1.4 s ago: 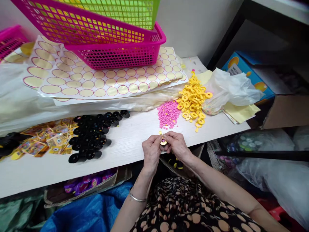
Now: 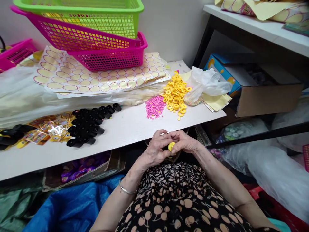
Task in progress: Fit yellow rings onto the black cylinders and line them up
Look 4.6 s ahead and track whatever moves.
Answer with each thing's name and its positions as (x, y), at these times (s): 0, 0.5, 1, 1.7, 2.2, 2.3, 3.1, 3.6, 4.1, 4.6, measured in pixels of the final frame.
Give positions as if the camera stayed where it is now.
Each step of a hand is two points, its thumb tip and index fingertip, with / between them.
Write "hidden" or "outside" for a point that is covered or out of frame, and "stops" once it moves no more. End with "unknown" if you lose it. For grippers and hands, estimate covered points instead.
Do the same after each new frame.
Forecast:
black cylinder: hidden hidden hidden (134, 116) (145, 121) stops
left hand: (175, 153)/(178, 146) (176, 157)/(179, 153) (119, 117)/(118, 115) (136, 117)/(134, 114) (149, 123)/(145, 119) stops
right hand: (172, 153)/(164, 142) (172, 156)/(164, 145) (166, 155)/(163, 151) (162, 125)/(161, 127) (156, 117)/(156, 120) (157, 116)/(156, 119) (155, 121)/(154, 123) (147, 119)/(146, 122) (148, 118)/(147, 120) (177, 117)/(177, 117)

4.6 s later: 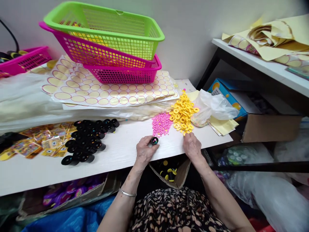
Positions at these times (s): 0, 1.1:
yellow ring with tab: (185, 133) (158, 152)
left hand: (157, 145)/(154, 137) (159, 152)/(157, 150)
right hand: (185, 138)/(185, 138) (157, 161)/(156, 150)

